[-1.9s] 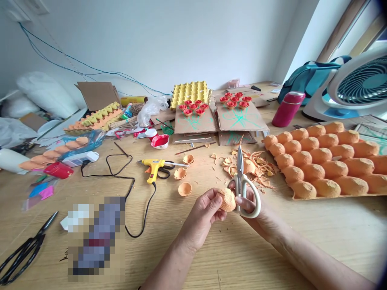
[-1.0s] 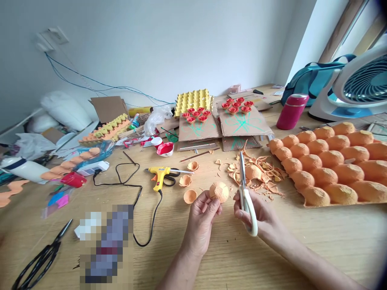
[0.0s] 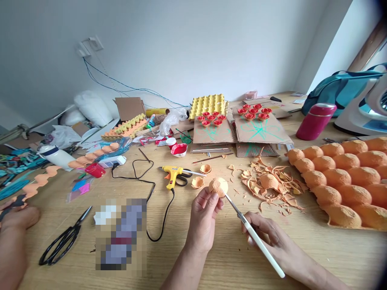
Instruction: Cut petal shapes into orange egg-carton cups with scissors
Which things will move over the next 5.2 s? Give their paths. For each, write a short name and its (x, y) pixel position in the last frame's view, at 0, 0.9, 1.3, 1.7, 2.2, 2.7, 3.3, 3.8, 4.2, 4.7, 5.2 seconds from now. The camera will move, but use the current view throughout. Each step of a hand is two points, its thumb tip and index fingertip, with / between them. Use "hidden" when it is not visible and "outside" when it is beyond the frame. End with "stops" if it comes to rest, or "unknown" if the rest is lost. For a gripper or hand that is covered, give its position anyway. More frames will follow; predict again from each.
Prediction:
white-handled scissors: (248, 226) (248, 228) (248, 230) (248, 234) (246, 231) (248, 234) (247, 233) (248, 238) (247, 231) (261, 213) (258, 214)
orange egg-carton cup: (218, 188) (218, 189) (218, 190) (216, 192) (217, 190) (222, 191) (218, 192) (216, 194) (218, 190) (203, 185) (232, 203)
left hand: (219, 193)/(220, 192) (220, 194)/(221, 193) (226, 196)/(225, 197) (229, 196)/(227, 203) (221, 194)/(223, 194) (222, 199)/(225, 198) (223, 198)/(224, 195) (232, 199)/(227, 200) (225, 196)/(225, 195) (201, 185)/(197, 176) (233, 209)/(229, 194)
right hand: (242, 236)/(250, 241) (241, 236)/(251, 243) (240, 235)/(252, 247) (239, 236)/(253, 251) (239, 236)/(250, 250) (239, 241)/(251, 250) (243, 239)/(252, 253) (240, 241)/(250, 255) (239, 236)/(251, 250) (253, 221)/(261, 235) (251, 223)/(256, 234)

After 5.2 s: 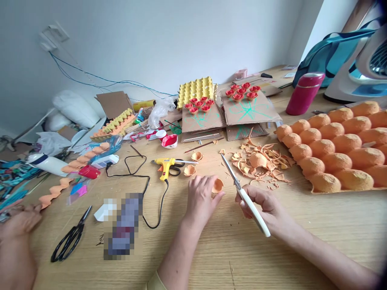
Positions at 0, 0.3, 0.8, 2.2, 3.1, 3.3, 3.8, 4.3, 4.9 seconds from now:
white-handled scissors: (242, 193) (242, 194) (247, 182) (240, 186) (218, 175) (225, 172) (230, 170) (237, 165) (239, 165)
orange egg-carton cup: (194, 185) (195, 185) (196, 185) (195, 189) (199, 187) (199, 184) (213, 187) (192, 178) (209, 195)
orange egg-carton cup: (194, 184) (195, 184) (196, 184) (195, 187) (200, 186) (200, 183) (214, 183) (217, 178) (218, 176)
left hand: (223, 191)/(219, 178) (226, 190)/(221, 175) (193, 178)/(194, 176) (199, 191)/(196, 181) (200, 193)/(198, 196) (200, 189)/(198, 193) (219, 189)/(216, 195) (183, 172)/(194, 172) (215, 189)/(220, 184)
right hand: (235, 202)/(242, 210) (236, 203)/(242, 211) (242, 193)/(241, 198) (235, 197)/(240, 201) (223, 180)/(223, 180) (226, 180)/(228, 180) (219, 187)/(224, 181) (223, 179)/(226, 174) (224, 180)/(228, 174)

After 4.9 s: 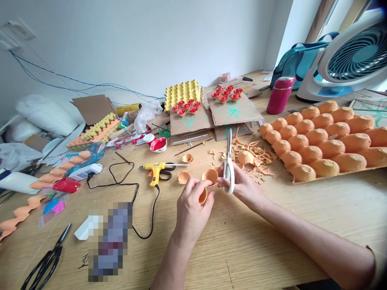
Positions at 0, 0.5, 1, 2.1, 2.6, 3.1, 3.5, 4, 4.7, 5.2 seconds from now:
white-handled scissors: (229, 164) (231, 161) (229, 166) (228, 198) (231, 200) (231, 201) (232, 203) (233, 203) (233, 205) (229, 203)
orange egg-carton cup: (202, 196) (197, 187) (192, 184) (187, 167) (205, 167) (204, 168) (204, 168) (205, 166) (204, 167) (191, 166)
orange egg-carton cup: (210, 176) (199, 178) stops
left hand: (207, 190)/(212, 184) (198, 185)/(201, 182) (200, 183)/(197, 179) (183, 170)/(178, 162) (199, 167)/(195, 164) (199, 169)/(196, 167) (199, 168)/(196, 166) (217, 171)/(210, 178) (210, 170)/(210, 176) (190, 169)/(193, 173)
right hand: (215, 179)/(220, 173) (221, 173)/(223, 170) (220, 178)/(225, 176) (222, 207)/(227, 211) (229, 210)/(232, 215) (227, 211)/(231, 217) (227, 208)/(234, 218) (227, 208)/(234, 217) (227, 210)/(235, 219) (228, 212)/(229, 221)

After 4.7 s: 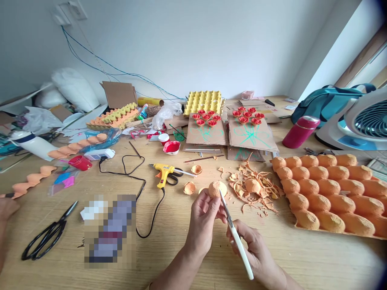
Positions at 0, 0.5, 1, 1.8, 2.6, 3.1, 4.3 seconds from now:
orange egg-carton cup: (217, 190) (206, 185) (208, 190) (211, 189) (213, 192) stops
left hand: (224, 197)/(221, 200) (205, 189)/(206, 192) (203, 188)/(205, 195) (215, 195)/(210, 200) (218, 198)/(215, 201) (218, 197)/(216, 200) (221, 200)/(217, 201)

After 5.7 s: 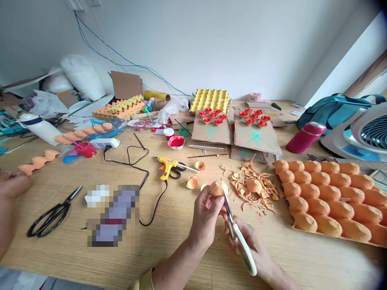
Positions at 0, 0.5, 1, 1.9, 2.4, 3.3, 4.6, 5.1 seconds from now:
orange egg-carton cup: (218, 189) (219, 188) (219, 188) (212, 181) (216, 184) (217, 188) stops
left hand: (226, 196)/(222, 198) (227, 194)/(223, 197) (232, 197)/(223, 197) (213, 186)/(214, 186) (210, 184)/(215, 190) (223, 193)/(220, 195) (227, 194)/(222, 193) (229, 196)/(221, 196)

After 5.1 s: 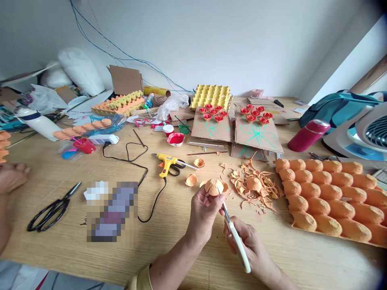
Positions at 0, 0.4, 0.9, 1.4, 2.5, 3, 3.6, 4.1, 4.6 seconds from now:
orange egg-carton cup: (213, 188) (216, 184) (207, 182) (216, 185) (218, 185) (219, 187) (219, 186) (219, 187) (222, 189)
left hand: (227, 195)/(220, 194) (220, 189)/(217, 193) (207, 184)/(208, 184) (213, 188)/(213, 188) (220, 195)/(216, 193) (221, 195)/(217, 195) (224, 193)/(221, 194) (223, 193)/(220, 195) (225, 199)/(224, 198)
right hand: (227, 231)/(229, 241) (225, 231)/(226, 240) (226, 234)/(224, 240) (225, 230)/(230, 238) (229, 225)/(232, 230) (230, 226)/(231, 231) (228, 227)/(229, 230) (228, 228)/(231, 233) (230, 230)/(233, 233)

